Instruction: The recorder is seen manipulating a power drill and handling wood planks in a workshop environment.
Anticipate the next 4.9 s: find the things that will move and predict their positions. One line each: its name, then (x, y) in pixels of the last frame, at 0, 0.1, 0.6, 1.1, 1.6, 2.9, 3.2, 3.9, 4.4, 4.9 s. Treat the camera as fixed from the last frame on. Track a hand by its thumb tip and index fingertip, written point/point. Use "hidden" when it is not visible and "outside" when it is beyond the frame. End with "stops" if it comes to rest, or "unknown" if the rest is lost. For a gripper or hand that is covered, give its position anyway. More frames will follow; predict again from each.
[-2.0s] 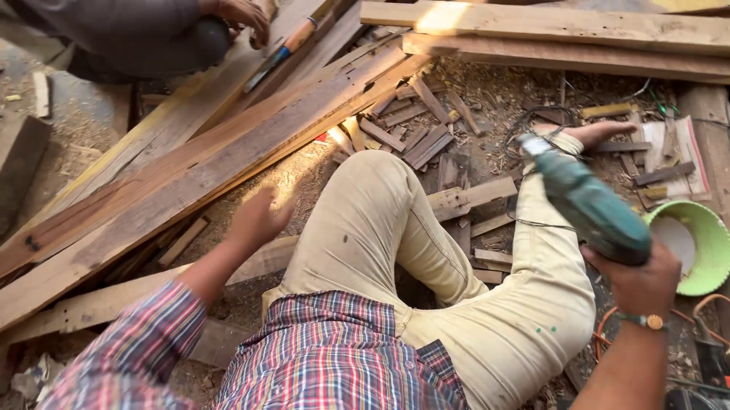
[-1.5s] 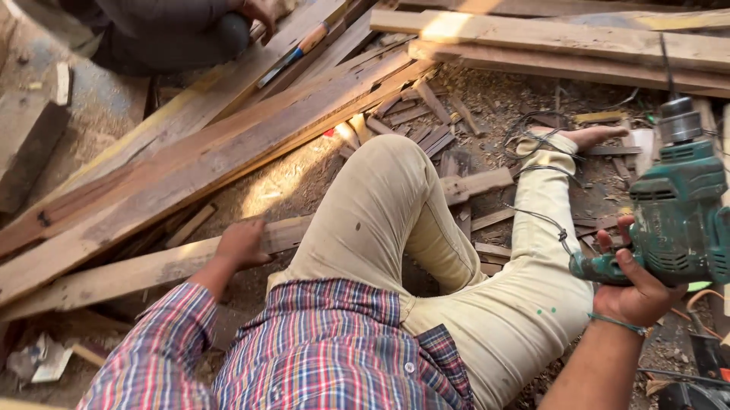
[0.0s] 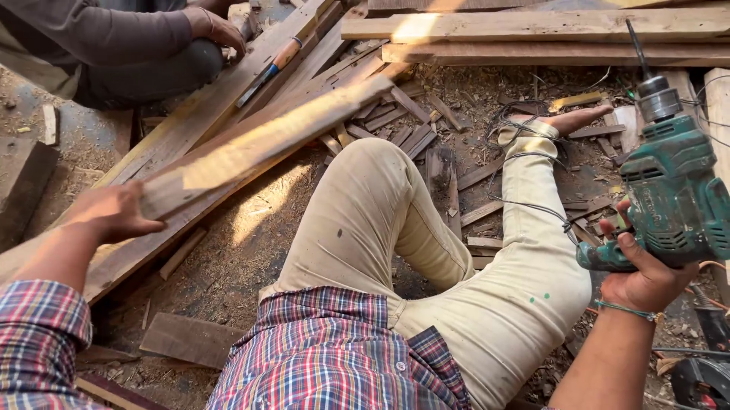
teal power drill: (671, 188) (671, 187) (665, 191) (691, 186) (683, 289) (697, 366) outside outside outside outside
pale weathered wooden plank: (171, 189) (160, 188) (160, 191) (87, 198) stops
reddish-brown wooden plank: (565, 55) (565, 55) (565, 55) (565, 55) (565, 55) (505, 72) (402, 133) (239, 250) (204, 259) (249, 209)
left hand: (164, 229)/(138, 196) (153, 228)/(121, 196) (201, 207)/(177, 172) (284, 176)/(268, 140) (358, 82)/(355, 47) (339, 146)/(331, 130) (233, 234)/(229, 216) (90, 323)/(85, 321) (276, 233)/(265, 207) (267, 219)/(252, 209)
right hand: (620, 232)/(661, 208) (618, 232)/(660, 207) (614, 229)/(656, 204) (632, 232)/(683, 203) (699, 280)/(708, 256) (693, 196)/(690, 183) outside (728, 371)/outside outside (727, 389)/outside

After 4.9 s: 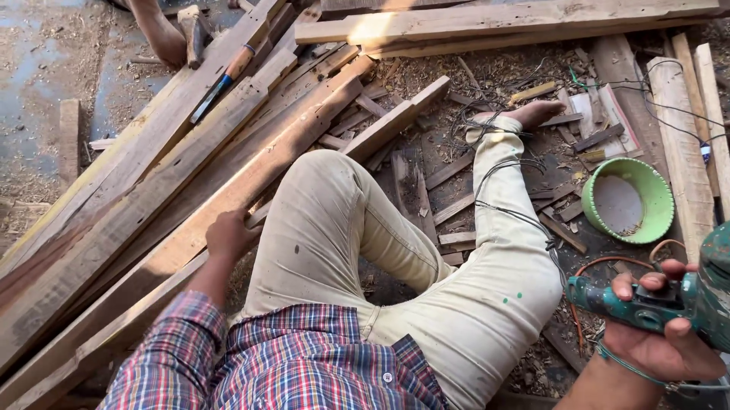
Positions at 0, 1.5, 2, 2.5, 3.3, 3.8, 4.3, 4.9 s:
teal power drill: (690, 302) hidden hidden hidden (543, 134) (481, 206) (502, 193) (502, 191)
reddish-brown wooden plank: (253, 222) (244, 265) (242, 283) (163, 304) (183, 296) (426, 188) stops
left hand: (266, 231)/(250, 223) (263, 283)/(250, 253) (275, 299)/(259, 268) (255, 282)/(245, 249) (238, 280)/(242, 263) (267, 201)/(267, 182) (476, 209)/(491, 192) (479, 202)/(487, 188)

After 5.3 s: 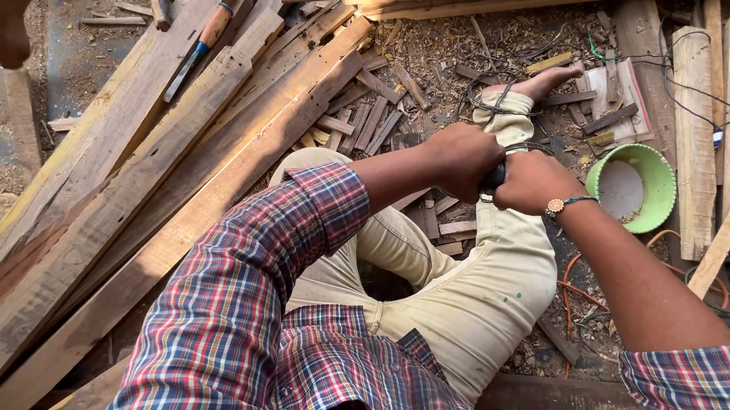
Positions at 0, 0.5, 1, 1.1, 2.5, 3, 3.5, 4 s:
teal power drill: (494, 177) (495, 175) (499, 175) (494, 177) (494, 163) (497, 164) (492, 159) (489, 155)
left hand: (471, 189)/(479, 175) (473, 202)/(486, 171) (478, 202)/(482, 176) (475, 195)/(481, 175) (486, 179)/(477, 159) (488, 177)/(481, 160) (488, 174)/(479, 152) (488, 174)/(480, 150)
right hand: (508, 198)/(514, 186) (507, 197)/(515, 190) (501, 194)/(512, 181) (502, 193)/(513, 182) (507, 176)/(512, 169) (505, 177)/(513, 168) (505, 176)/(509, 164) (506, 171)/(509, 163)

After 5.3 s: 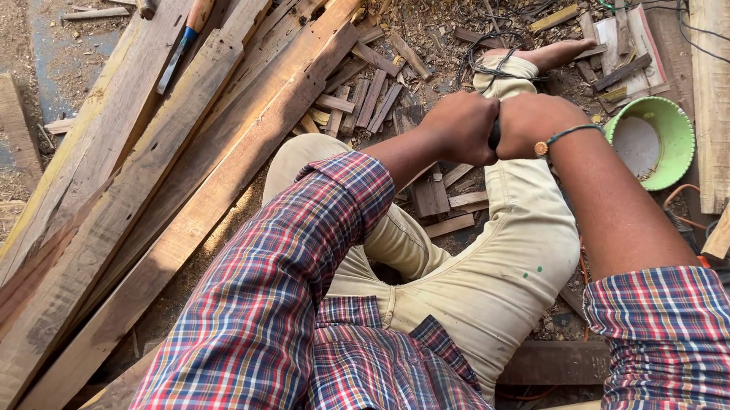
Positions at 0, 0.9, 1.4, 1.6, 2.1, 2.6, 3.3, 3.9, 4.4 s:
teal power drill: (494, 133) (490, 132) (494, 130) (495, 129) (496, 127) (498, 125) stops
left hand: (490, 150)/(481, 126) (488, 148)/(479, 125) (492, 147)/(484, 122) (492, 147)/(483, 123) (495, 146)/(483, 123) (498, 143)/(486, 117) (498, 142)/(488, 114) (501, 140)/(490, 110) (502, 142)/(492, 108)
right hand: (510, 146)/(512, 138) (510, 145)/(513, 133) (512, 144)/(514, 133) (512, 143)/(515, 132) (513, 144)/(516, 131) (517, 140)/(521, 128) (517, 139)/(523, 125) stops

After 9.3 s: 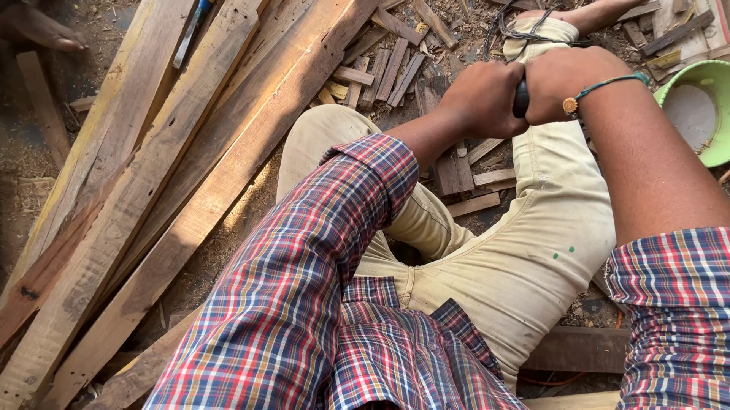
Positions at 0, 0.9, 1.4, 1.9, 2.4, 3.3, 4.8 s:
teal power drill: (521, 98) (519, 100) (517, 98) (515, 109) (525, 92) (514, 86) (517, 76)
left hand: (523, 118)/(513, 85) (523, 119)/(509, 90) (523, 119)/(507, 90) (508, 132)/(498, 112) (512, 116)/(504, 95) (517, 107)/(505, 83) (511, 104)/(504, 77)
right hand: (542, 117)/(545, 101) (543, 111)/(547, 99) (535, 110)/(541, 98) (540, 117)/(537, 113) (550, 107)/(549, 100) (533, 106)/(544, 92) (528, 96)/(537, 87)

